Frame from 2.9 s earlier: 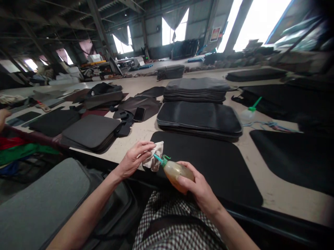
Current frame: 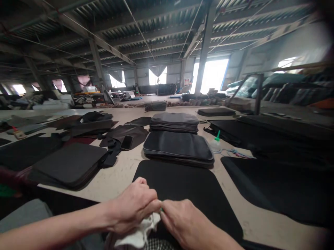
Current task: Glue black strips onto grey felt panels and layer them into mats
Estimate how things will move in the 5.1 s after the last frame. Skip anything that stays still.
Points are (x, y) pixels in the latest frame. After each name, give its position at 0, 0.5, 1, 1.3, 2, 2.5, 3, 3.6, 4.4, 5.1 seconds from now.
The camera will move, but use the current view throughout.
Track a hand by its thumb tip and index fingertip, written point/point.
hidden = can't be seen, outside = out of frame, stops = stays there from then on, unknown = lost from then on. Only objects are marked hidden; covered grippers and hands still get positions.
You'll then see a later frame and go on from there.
amber glue squeeze bottle with green nozzle: hidden (166, 237) (163, 221) (162, 214) (186, 244) (170, 239) (150, 217) outside (150, 242) (144, 220)
crumpled white rag: (140, 231) (158, 245) (141, 237) (132, 233) (108, 203) (148, 195) (130, 227) (115, 207) (122, 210) (123, 205)
left hand: (160, 202)/(147, 212) (161, 232)/(150, 230) (165, 232)/(153, 234) (160, 204)/(145, 212) (122, 170)/(117, 179) (142, 195)/(148, 188) (148, 196)/(137, 210) (123, 172)/(123, 179) (134, 181)/(131, 180) (129, 192)/(136, 182)
right hand: (163, 213)/(167, 224) (165, 245)/outside unknown

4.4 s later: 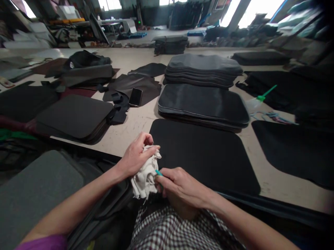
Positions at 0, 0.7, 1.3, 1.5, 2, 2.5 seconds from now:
amber glue squeeze bottle with green nozzle: (182, 206) (177, 191) (162, 174) (194, 162) (186, 208) (194, 213)
crumpled white rag: (146, 175) (148, 171) (155, 175) (152, 178) (141, 189) (121, 148)
left hand: (157, 147)/(153, 145) (152, 158)/(160, 148) (159, 168)/(154, 174) unknown
right hand: (157, 176)/(161, 191) (157, 163)/(157, 178) (162, 178)/(170, 180) (166, 173)/(166, 171) (159, 179)/(161, 192) (172, 175)/(168, 187)

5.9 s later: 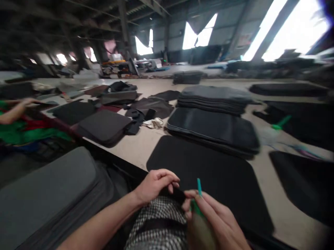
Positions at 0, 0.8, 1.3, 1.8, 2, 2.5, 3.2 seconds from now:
amber glue squeeze bottle with green nozzle: hidden (199, 192) (196, 179) (204, 184) (204, 187) (202, 189) (206, 193)
left hand: (176, 177)/(178, 180) (209, 204)/(203, 181) (200, 182)/(194, 166) (203, 187)/(196, 167) (195, 182)/(195, 168) (181, 169)/(178, 179) (179, 167)/(178, 153)

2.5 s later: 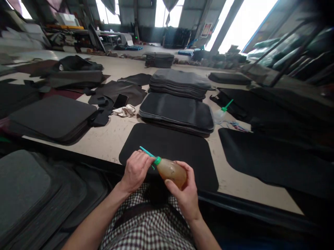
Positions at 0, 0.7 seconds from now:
left hand: (153, 158)/(150, 168) (150, 156)/(149, 142)
right hand: (167, 179)/(178, 164) (183, 172)/(172, 167)

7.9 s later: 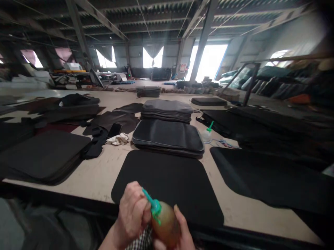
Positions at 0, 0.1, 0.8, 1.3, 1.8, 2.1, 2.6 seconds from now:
amber glue squeeze bottle with green nozzle: (165, 222) (165, 216) (165, 216) (163, 220) (167, 218) (167, 219) (169, 217)
left hand: (145, 199)/(149, 203) (137, 189)/(141, 191) (139, 184)/(141, 185) (142, 191)/(140, 201) (125, 179)/(126, 172) (132, 186)/(135, 182) (132, 188)/(135, 190)

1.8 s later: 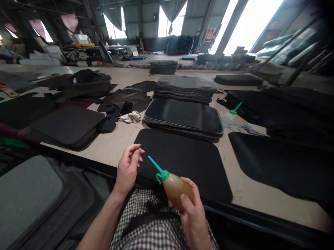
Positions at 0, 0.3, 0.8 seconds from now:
left hand: (139, 153)/(140, 148) (146, 159)/(149, 157) (145, 161)/(148, 164)
right hand: (181, 193)/(183, 181) (190, 188)/(180, 180) (181, 193)/(188, 181)

